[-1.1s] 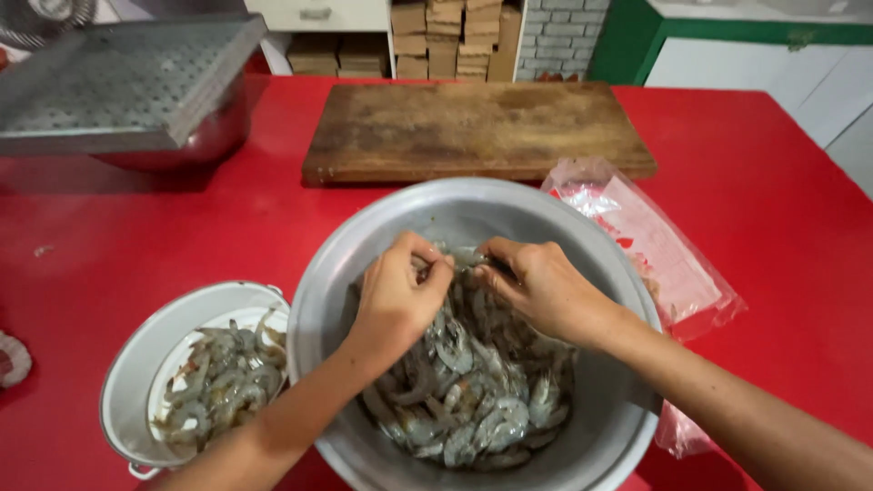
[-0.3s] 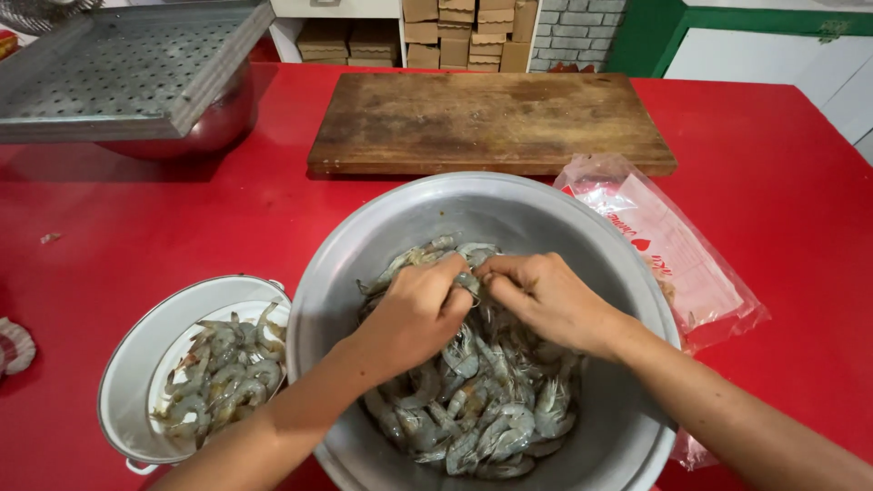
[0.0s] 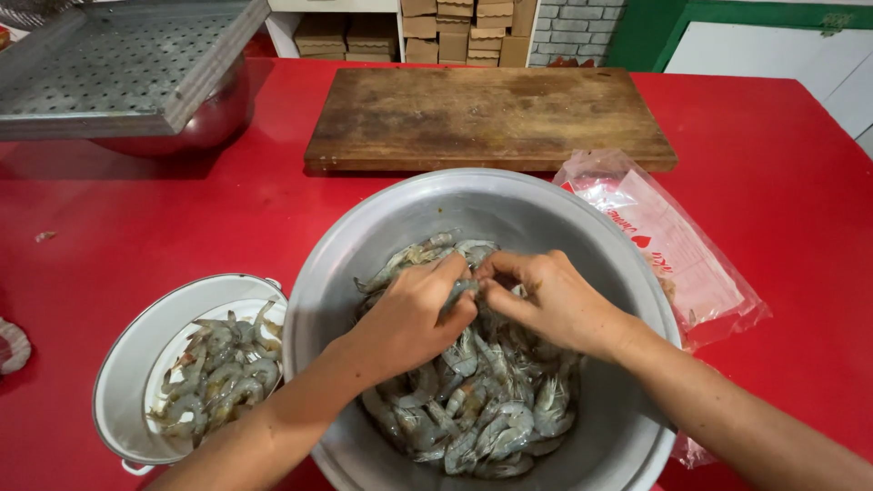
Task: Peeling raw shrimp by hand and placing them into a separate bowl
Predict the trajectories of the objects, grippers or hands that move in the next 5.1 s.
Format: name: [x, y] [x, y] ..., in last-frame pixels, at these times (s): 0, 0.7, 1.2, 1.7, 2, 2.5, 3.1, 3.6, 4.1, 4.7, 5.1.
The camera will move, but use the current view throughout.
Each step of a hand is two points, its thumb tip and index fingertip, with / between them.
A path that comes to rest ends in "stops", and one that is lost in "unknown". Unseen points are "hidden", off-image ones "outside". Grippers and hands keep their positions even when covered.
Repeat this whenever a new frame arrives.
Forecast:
raw gray shrimp: [462, 288] [460, 300] [456, 291] [460, 293] [460, 293] [456, 282] [457, 283] [455, 281] [430, 275] [447, 295] [470, 283]
left hand: [469, 290]/[471, 288] [480, 310]/[469, 293] [475, 297]/[468, 285] [482, 299]/[475, 283] [483, 297]/[481, 280] [468, 288]/[463, 266] [471, 287]/[471, 266] [470, 284]/[468, 265] [435, 258]/[435, 245] [460, 276]/[466, 281] [468, 288]/[476, 279]
right hand: [480, 289]/[485, 297] [481, 299]/[493, 298] [485, 289]/[484, 275] [481, 297]/[487, 289] [487, 289]/[493, 283] [482, 287]/[483, 281] [485, 294]/[486, 285] [502, 269]/[495, 267] [726, 219]/[711, 219] [676, 309]/[659, 285] [759, 305]/[756, 291]

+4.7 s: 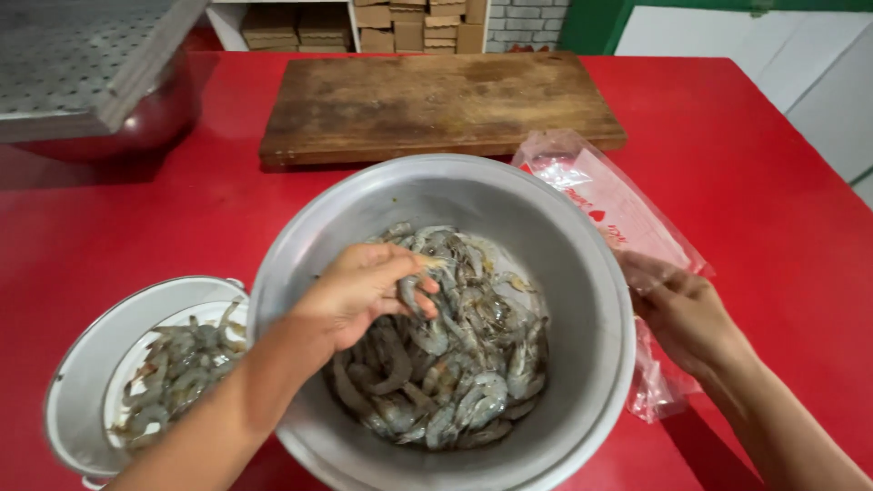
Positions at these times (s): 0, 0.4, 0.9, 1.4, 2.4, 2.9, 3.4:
raw gray shrimp: [412, 282] [434, 268] [437, 258] [435, 253] [432, 260] stops
left hand: [423, 263]/[430, 268] [431, 273]/[440, 264] [431, 254]/[457, 269] [441, 274]/[437, 266] [425, 265]/[429, 287] [432, 273]/[430, 292] [422, 267]/[433, 284]
right hand: [629, 279]/[613, 258] [697, 266]/[694, 254] [451, 254]/[427, 233] [447, 245]/[452, 260] [441, 279]/[441, 256] [448, 272]/[451, 265] [453, 261]/[443, 260]

